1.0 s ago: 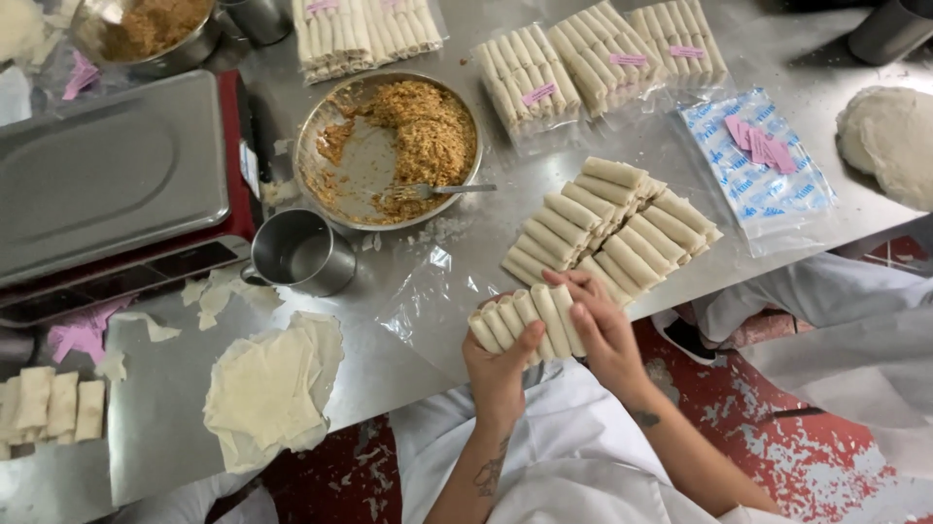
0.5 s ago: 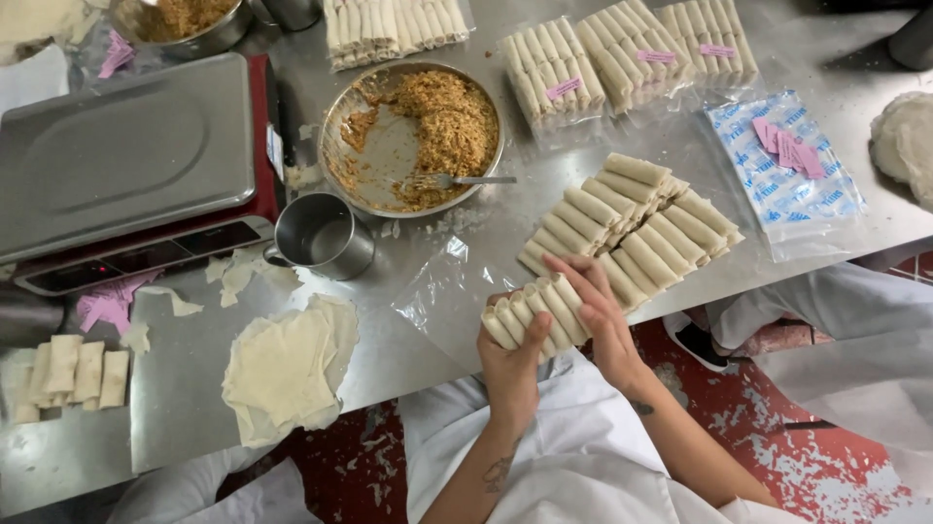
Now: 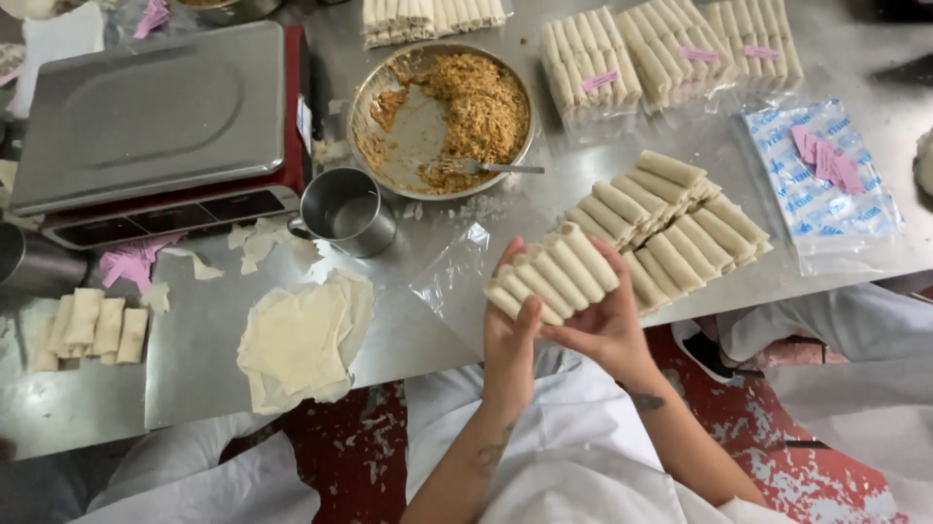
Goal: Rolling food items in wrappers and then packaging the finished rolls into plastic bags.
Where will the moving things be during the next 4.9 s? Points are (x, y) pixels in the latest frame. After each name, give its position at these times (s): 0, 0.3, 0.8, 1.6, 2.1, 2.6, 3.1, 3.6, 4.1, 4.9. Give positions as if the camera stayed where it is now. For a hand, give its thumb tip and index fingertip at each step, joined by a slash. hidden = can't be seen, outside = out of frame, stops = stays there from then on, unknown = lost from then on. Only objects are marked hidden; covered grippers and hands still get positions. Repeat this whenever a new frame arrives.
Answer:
bunch of spring rolls: (553, 275) (622, 310) (578, 383) (568, 346) (545, 330) (559, 328) (556, 318) (540, 304) (523, 272) (493, 286)
clear plastic bag: (462, 284) (462, 284) (478, 287) (483, 298) (478, 300) (500, 294) (529, 293) (542, 313) (535, 307) (511, 306)
left hand: (543, 295)/(515, 243) (541, 367)/(541, 329) (528, 366)/(535, 340) (541, 357)/(555, 349) (557, 348)/(561, 341) (575, 352)/(579, 343) (595, 371)/(594, 363) (604, 413)/(605, 402) (549, 405)/(551, 390) (521, 318)/(528, 293)
right hand: (551, 328)/(602, 235) (638, 360)/(622, 290) (598, 420)/(577, 342) (559, 395)/(579, 330) (553, 377)/(572, 311) (567, 379)/(596, 319) (562, 363)/(574, 322) (561, 351)/(566, 310) (509, 305)/(559, 255) (517, 336)/(516, 325)

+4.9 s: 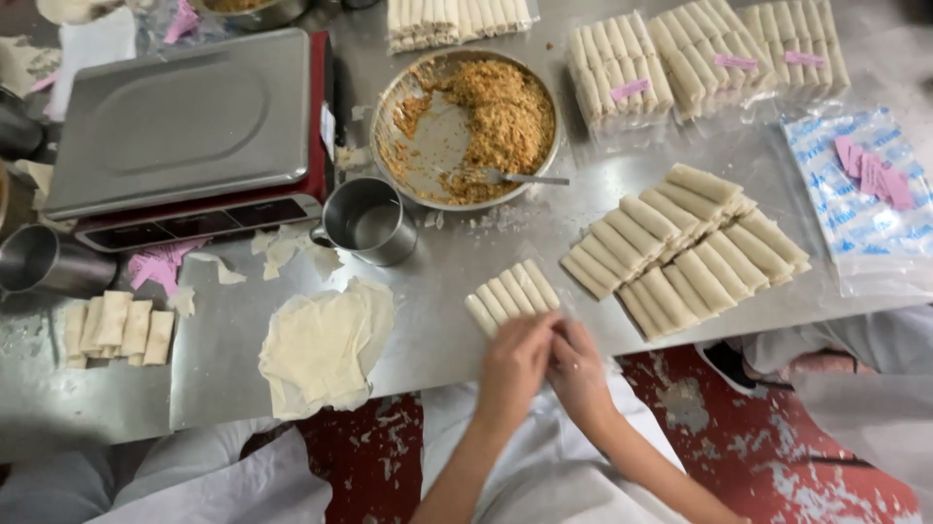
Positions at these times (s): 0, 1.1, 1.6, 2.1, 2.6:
single spring roll: hidden (613, 328) (578, 320) (562, 334) (556, 321)
single spring roll: hidden (713, 261) (657, 306) (588, 341) (582, 325)
left hand: (540, 332)/(548, 307) (620, 323)/(625, 307) (580, 315)/(599, 309) (567, 319)/(579, 304) (577, 315)/(572, 294)
right hand: (535, 348)/(534, 337) (684, 277)/(701, 265) (648, 298)/(632, 286) (652, 305)/(665, 251) (718, 263)/(725, 256)

